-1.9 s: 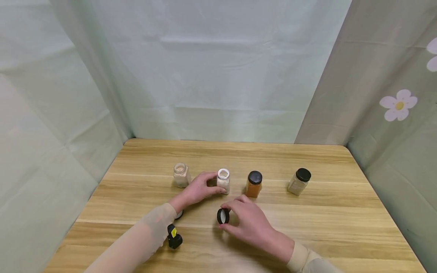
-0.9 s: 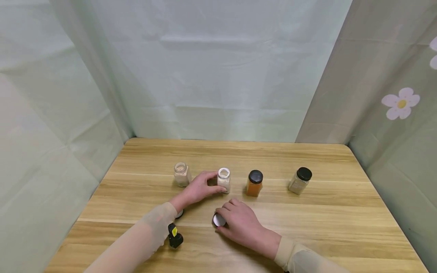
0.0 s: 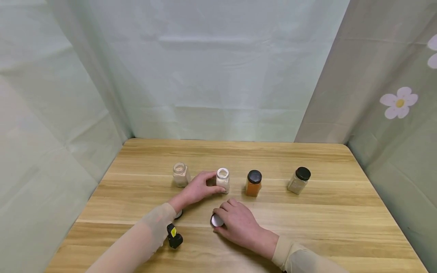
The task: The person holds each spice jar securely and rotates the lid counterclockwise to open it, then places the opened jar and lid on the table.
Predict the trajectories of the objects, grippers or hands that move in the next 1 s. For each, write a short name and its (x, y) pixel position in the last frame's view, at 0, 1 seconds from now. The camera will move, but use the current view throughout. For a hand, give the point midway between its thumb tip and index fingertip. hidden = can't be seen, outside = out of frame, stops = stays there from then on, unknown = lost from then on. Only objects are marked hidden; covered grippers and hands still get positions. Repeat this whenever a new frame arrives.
left hand: (218, 183) (209, 170)
right hand: (206, 223) (220, 214)

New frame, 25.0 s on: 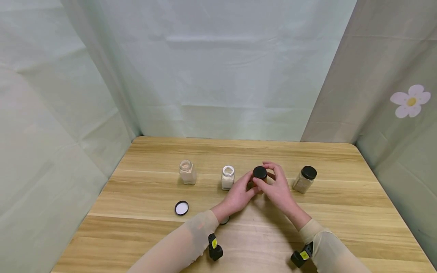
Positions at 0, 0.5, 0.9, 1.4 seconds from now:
black lid of the orange spice jar: (259, 172) (262, 167) (272, 166) (287, 176)
right hand: (251, 173) (253, 167) (264, 166) (277, 176)

